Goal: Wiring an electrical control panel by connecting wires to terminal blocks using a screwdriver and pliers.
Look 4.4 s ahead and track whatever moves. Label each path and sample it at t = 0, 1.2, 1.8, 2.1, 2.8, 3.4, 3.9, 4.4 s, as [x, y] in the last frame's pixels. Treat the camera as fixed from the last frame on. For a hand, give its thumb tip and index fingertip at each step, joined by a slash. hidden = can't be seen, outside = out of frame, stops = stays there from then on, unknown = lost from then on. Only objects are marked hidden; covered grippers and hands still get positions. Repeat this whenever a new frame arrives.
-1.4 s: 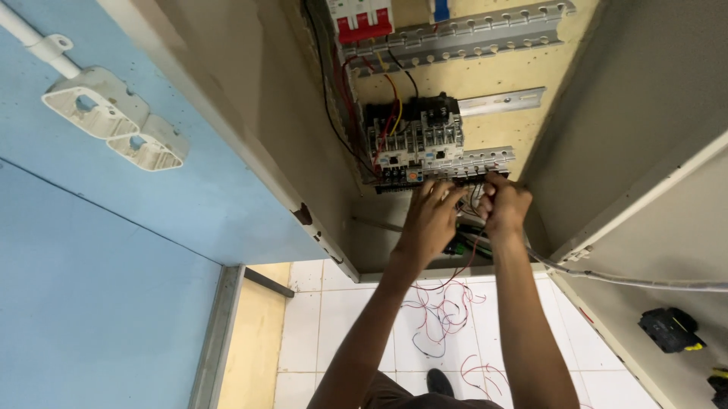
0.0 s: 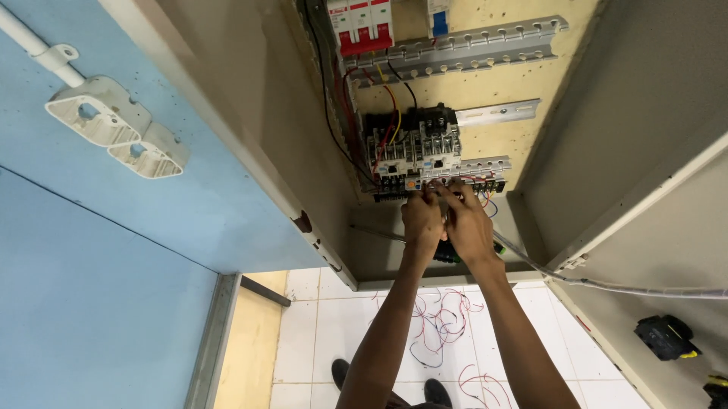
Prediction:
thin red wire: [446, 191] [442, 188] [436, 191] [434, 190] [423, 192] [421, 192] [418, 215] [451, 222]
left hand: [426, 192]/[435, 205] [413, 191]/[426, 191] [426, 190]/[431, 205] [417, 185]/[431, 198] [403, 196]/[405, 197] [388, 191]/[402, 196] [407, 196]/[406, 188] [437, 217]/[440, 221]
right hand: [452, 211]/[436, 187] [459, 191]/[453, 191] [448, 193]/[441, 188] [443, 194]/[437, 195] [427, 193]/[421, 193] [433, 197]/[427, 193] [421, 220]/[416, 215] [444, 260]/[444, 254]

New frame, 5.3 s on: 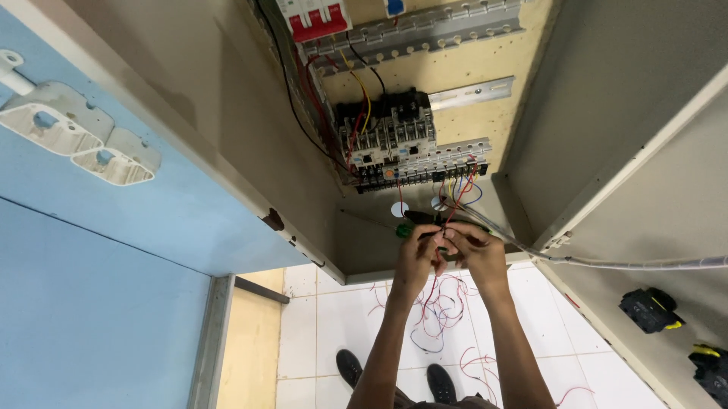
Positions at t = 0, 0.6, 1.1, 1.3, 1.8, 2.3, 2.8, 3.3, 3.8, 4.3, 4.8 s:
thin red wire: [448, 220] [457, 224] [459, 222] [463, 220] [458, 220] [465, 218] [465, 216] [468, 215] [469, 218] [477, 213] [474, 210]
left hand: [438, 238]/[441, 232] [445, 243]/[443, 240] [453, 237]/[453, 235] [444, 239]/[451, 234] [445, 239]/[447, 224] [458, 241]/[460, 235] [459, 233]/[460, 229] [456, 244]/[457, 232] [461, 241]/[464, 233] [465, 230]/[470, 229] [461, 223]/[464, 227]
right hand: [447, 232]/[447, 226] [451, 234]/[452, 232] [454, 235]/[453, 229] [453, 234]/[456, 232] [454, 235]/[456, 232] [461, 230]/[462, 228] [467, 226]/[462, 228] [459, 226]/[459, 227] [461, 226]/[455, 227] [476, 222]/[467, 224] [472, 220]/[466, 219]

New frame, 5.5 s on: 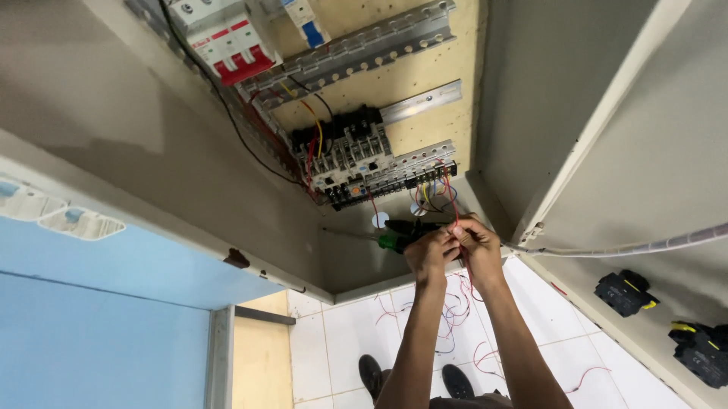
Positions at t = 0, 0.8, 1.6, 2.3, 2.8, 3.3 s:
thin red wire: [456, 215] [459, 218] [459, 216] [445, 234] [463, 237] [458, 238]
left hand: [447, 231]/[450, 230] [444, 231]/[450, 240] [431, 235]/[439, 242] [401, 293]/[415, 287] [441, 322]/[455, 323] [431, 295]/[424, 308]
right hand: [452, 223]/[447, 225] [456, 230]/[451, 235] [463, 227]/[456, 230] [439, 271]/[433, 253] [479, 290]/[465, 288] [470, 301]/[459, 305]

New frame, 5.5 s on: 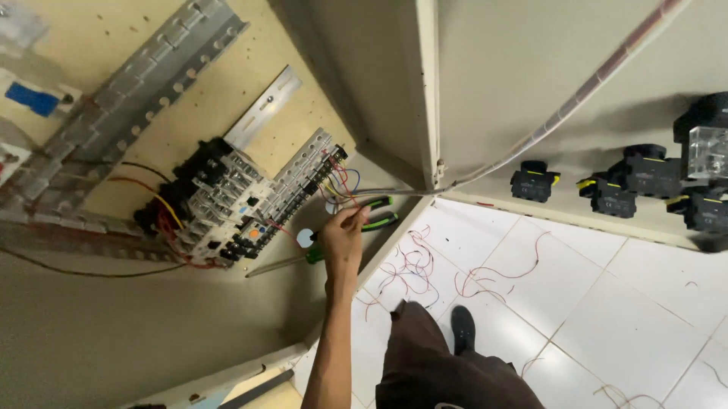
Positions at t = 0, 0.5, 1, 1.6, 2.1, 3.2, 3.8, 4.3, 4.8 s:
left hand: [363, 212]/[363, 215] [378, 225]/[375, 228] [382, 224]/[376, 226] [381, 224]/[378, 224] [372, 223]/[372, 221] [376, 223]/[375, 225] stops

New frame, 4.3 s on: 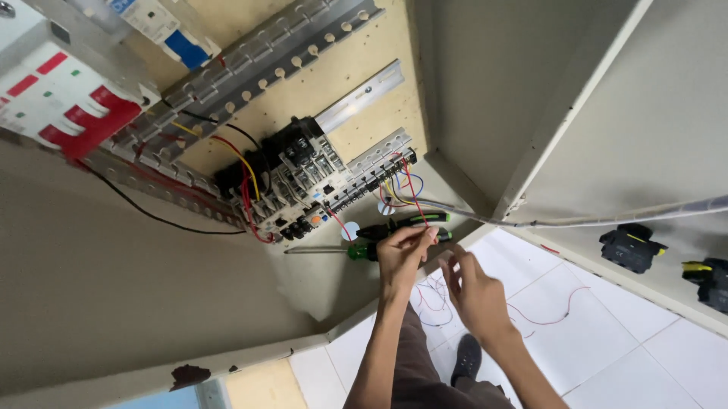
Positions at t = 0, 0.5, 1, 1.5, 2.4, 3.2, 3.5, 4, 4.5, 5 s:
thin red wire: [415, 202] [414, 201] [414, 206] [385, 205] [378, 171] [370, 172] [368, 181] [375, 185] [386, 192] [364, 184]
left hand: [432, 229]/[431, 227] [430, 231]/[426, 228] [425, 231]/[427, 224] [385, 231]/[388, 227] [363, 182]/[376, 190] [350, 190]/[355, 196] [355, 208]/[357, 216] [375, 215]/[377, 224] [389, 217]/[389, 222] [347, 208]/[354, 210]
right hand: [439, 268]/[447, 249] [444, 249]/[444, 254] [435, 247]/[427, 253] [406, 203]/[402, 196] [393, 168]/[397, 164] [393, 166]/[394, 162] [396, 171]/[398, 163] [384, 181]/[379, 174] [388, 185]/[384, 183] [389, 189]/[375, 178]

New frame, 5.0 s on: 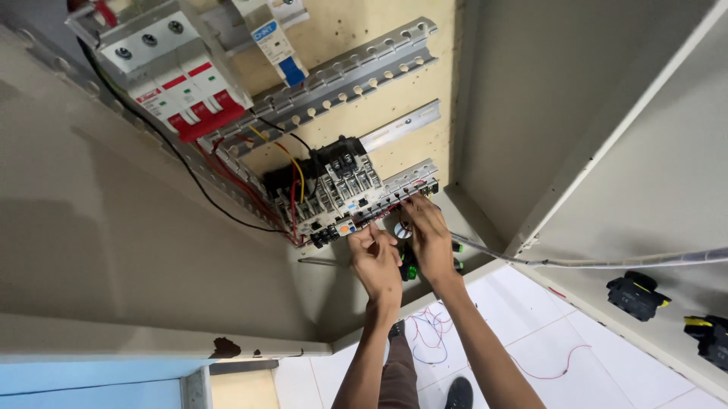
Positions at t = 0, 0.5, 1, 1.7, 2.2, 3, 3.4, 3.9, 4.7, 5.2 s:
thin red wire: [390, 208] [403, 196] [410, 191] [407, 190] [412, 190] [410, 191] [409, 192] [408, 191] stops
left hand: [371, 228]/[377, 230] [386, 213]/[389, 215] [393, 205]/[393, 201] [402, 228]/[400, 211] [401, 242]/[399, 195] [400, 246]/[397, 201] [404, 245]/[397, 196] [404, 241]/[397, 196] [406, 244]/[406, 198] [403, 238]/[402, 191]
right hand: [413, 216]/[402, 203] [407, 231]/[403, 200] [416, 224]/[407, 198] [404, 192]/[401, 191] [412, 192]/[416, 192] [407, 202]/[405, 199] [411, 213]/[407, 212] [408, 200]/[406, 202] [413, 204]/[407, 200] [420, 204]/[414, 200]

